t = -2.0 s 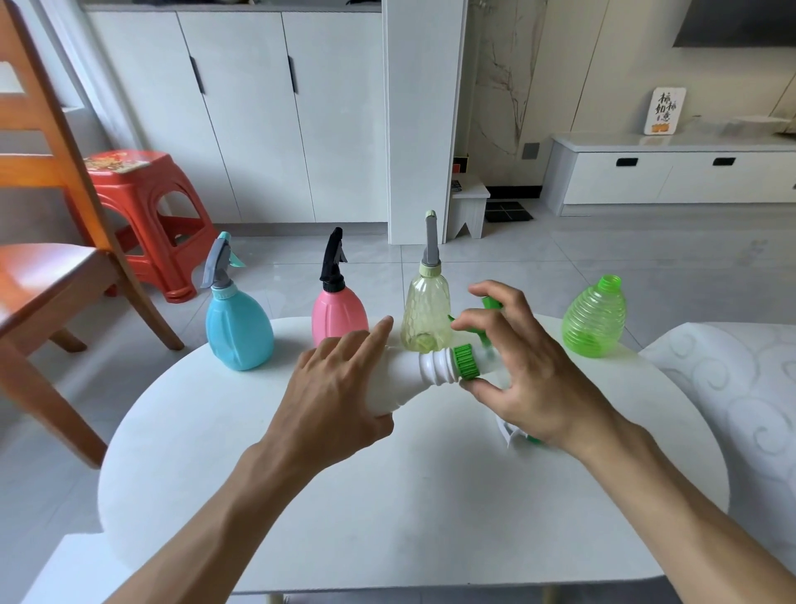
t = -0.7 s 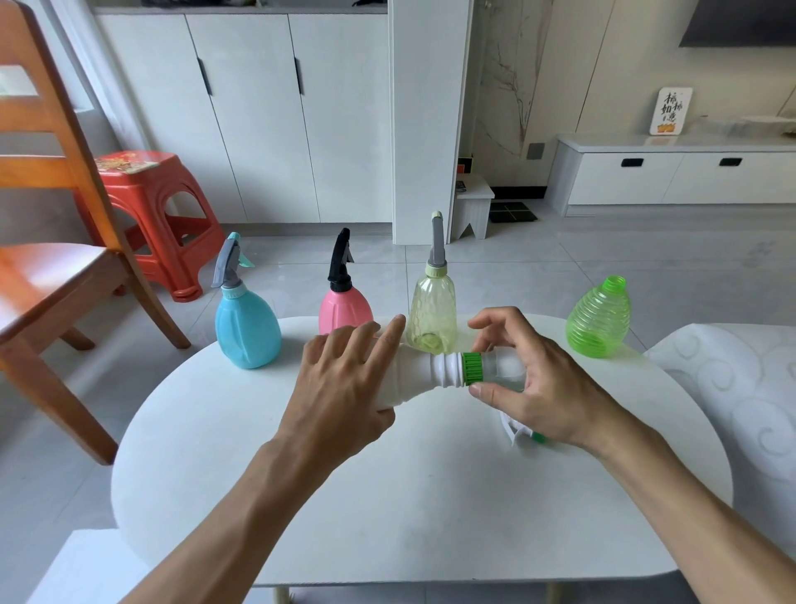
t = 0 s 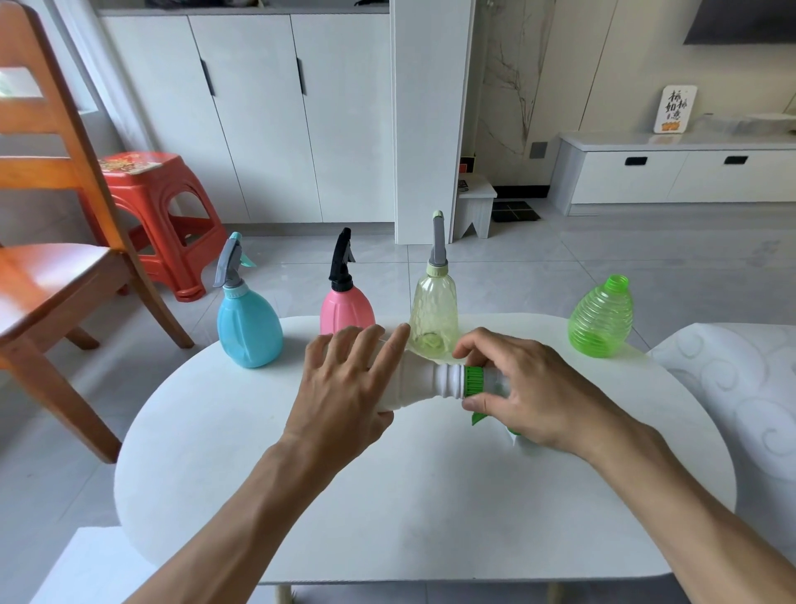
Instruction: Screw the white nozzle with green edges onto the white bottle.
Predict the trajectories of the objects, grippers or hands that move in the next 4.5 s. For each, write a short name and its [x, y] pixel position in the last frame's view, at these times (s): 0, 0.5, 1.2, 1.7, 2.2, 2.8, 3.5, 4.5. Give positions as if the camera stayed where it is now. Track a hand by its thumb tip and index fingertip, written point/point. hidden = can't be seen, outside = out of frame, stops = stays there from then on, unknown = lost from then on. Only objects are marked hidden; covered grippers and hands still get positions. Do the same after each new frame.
white plastic bottle: [403, 380] [397, 363] [417, 463] [397, 432] [420, 386] [424, 393] [446, 370] [520, 317]
translucent white nozzle with bright green collar and tip: [494, 382] [505, 428] [451, 314] [449, 306] [489, 292] [475, 291] [494, 271] [539, 242]
left hand: [372, 409]/[390, 330] [391, 397]/[405, 312] [456, 465]/[457, 406] [444, 440]/[434, 394] [445, 420]/[421, 311] [461, 436]/[448, 336] [479, 409]/[454, 313] [451, 395]/[433, 328]
right hand: [460, 403]/[459, 358] [456, 403]/[464, 358] [446, 349]/[418, 337] [433, 346]/[419, 339] [477, 316]/[455, 294] [455, 321]/[442, 318] [451, 324]/[443, 306] [515, 299]/[529, 285]

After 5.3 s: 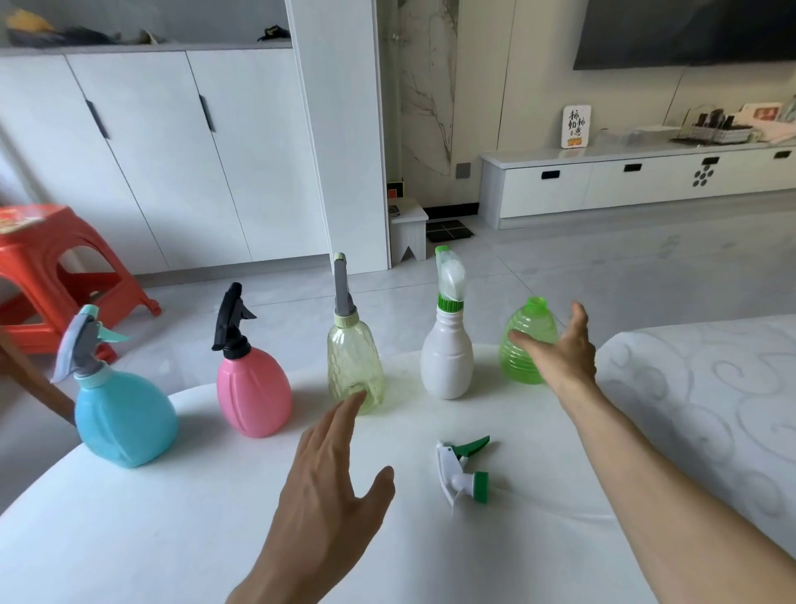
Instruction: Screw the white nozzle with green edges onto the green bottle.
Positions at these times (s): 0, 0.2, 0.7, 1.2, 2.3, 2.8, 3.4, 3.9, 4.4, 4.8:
green ribbed bottle: [527, 342] [525, 340] [512, 354] [308, 440] [316, 449] [325, 453] [308, 461] [288, 475] [279, 486] [276, 492]
white nozzle with dark green trigger and collar: [458, 472] [458, 472] [458, 472] [458, 472] [548, 302] [437, 349] [427, 387] [423, 412] [428, 417] [414, 433]
left hand: [388, 472]/[367, 388] [386, 472]/[370, 389] [423, 489]/[384, 374] [373, 501]/[319, 393] [317, 510]/[299, 414] [326, 507]/[312, 406] [312, 514]/[302, 410] [282, 530]/[290, 420] [273, 541]/[286, 422] [270, 552]/[287, 431]
right hand: [512, 334]/[568, 306] [499, 339]/[537, 318] [471, 345]/[509, 313] [483, 475]/[463, 435] [529, 323]/[519, 306] [395, 412]/[399, 376] [397, 432]/[380, 381] [405, 445]/[379, 405] [392, 464]/[374, 420] [383, 471]/[362, 440]

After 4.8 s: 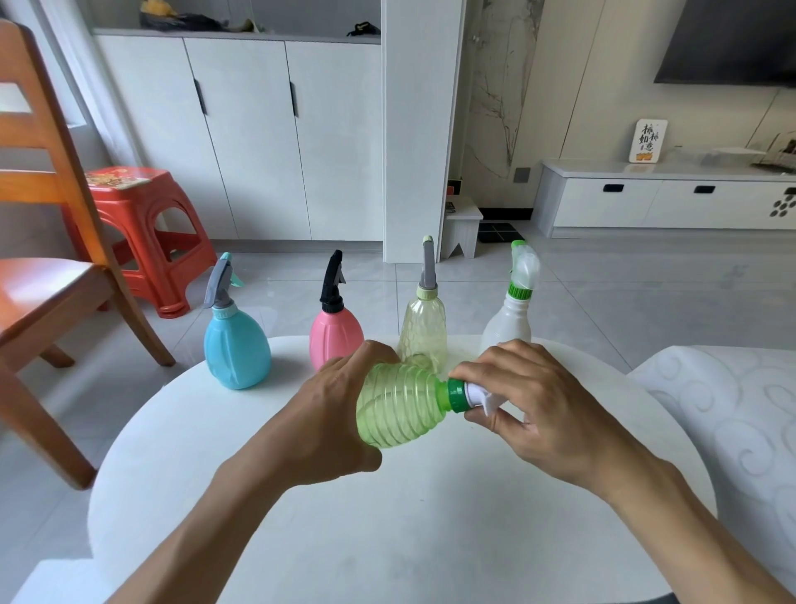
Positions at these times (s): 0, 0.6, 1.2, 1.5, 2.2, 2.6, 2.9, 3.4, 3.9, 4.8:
green ribbed bottle: [397, 402] [407, 396] [411, 394] [416, 394] [434, 401] [427, 389] [457, 450] [473, 416] [462, 429] [499, 378]
white nozzle with dark green trigger and collar: [479, 396] [501, 382] [500, 399] [505, 404] [524, 433] [500, 332] [513, 313] [519, 313] [503, 310] [551, 283]
left hand: [375, 454]/[397, 365] [390, 450]/[405, 360] [380, 437]/[410, 357] [384, 439]/[415, 358] [418, 438]/[426, 350] [459, 442]/[421, 357] [462, 445]/[490, 410] [485, 472]/[475, 341] [481, 482]/[438, 332] [505, 460]/[422, 318]
right hand: [468, 408]/[454, 382] [468, 404]/[468, 374] [461, 392]/[464, 355] [463, 387]/[470, 354] [477, 369]/[478, 361] [533, 328]/[495, 341] [520, 348]/[469, 336] [512, 344]/[466, 336] [494, 337]/[463, 341] [518, 335]/[511, 320]

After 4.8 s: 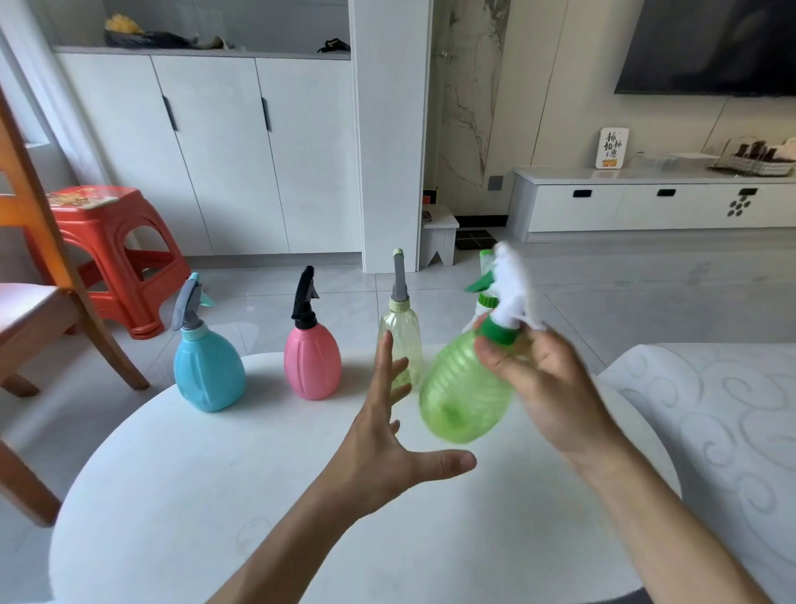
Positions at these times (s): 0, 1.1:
green ribbed bottle: [465, 389] [552, 347]
white nozzle with dark green trigger and collar: [509, 294] [567, 290]
left hand: [473, 469]/[389, 332] [417, 426]/[410, 374]
right hand: [479, 346]/[475, 330] [543, 334]/[563, 313]

